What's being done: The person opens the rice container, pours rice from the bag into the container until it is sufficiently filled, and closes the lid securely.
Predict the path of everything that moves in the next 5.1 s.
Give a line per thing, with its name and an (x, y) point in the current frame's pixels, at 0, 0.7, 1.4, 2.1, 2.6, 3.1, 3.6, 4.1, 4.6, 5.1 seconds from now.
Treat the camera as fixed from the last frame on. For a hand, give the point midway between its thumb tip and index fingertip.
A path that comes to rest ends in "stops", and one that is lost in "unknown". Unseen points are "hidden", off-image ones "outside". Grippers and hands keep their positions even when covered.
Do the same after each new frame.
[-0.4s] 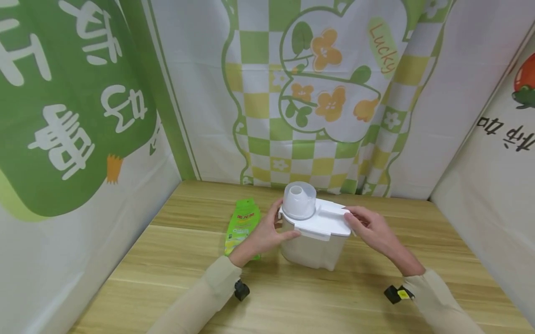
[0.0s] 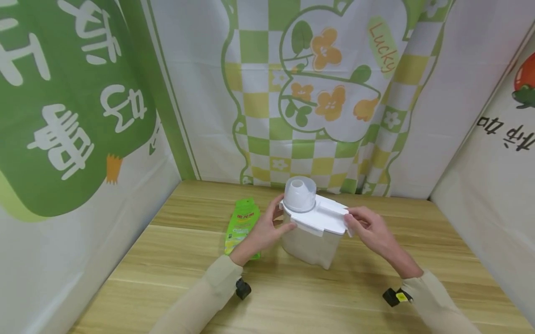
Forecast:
left hand: (283, 207) (279, 201) (278, 202) (302, 223) (305, 226) (305, 226) (305, 226) (305, 226) (305, 226) (310, 224)
right hand: (336, 215) (329, 221) (323, 224) (323, 224) (323, 223) (322, 224) (322, 223) (322, 223) (323, 222) (327, 219)

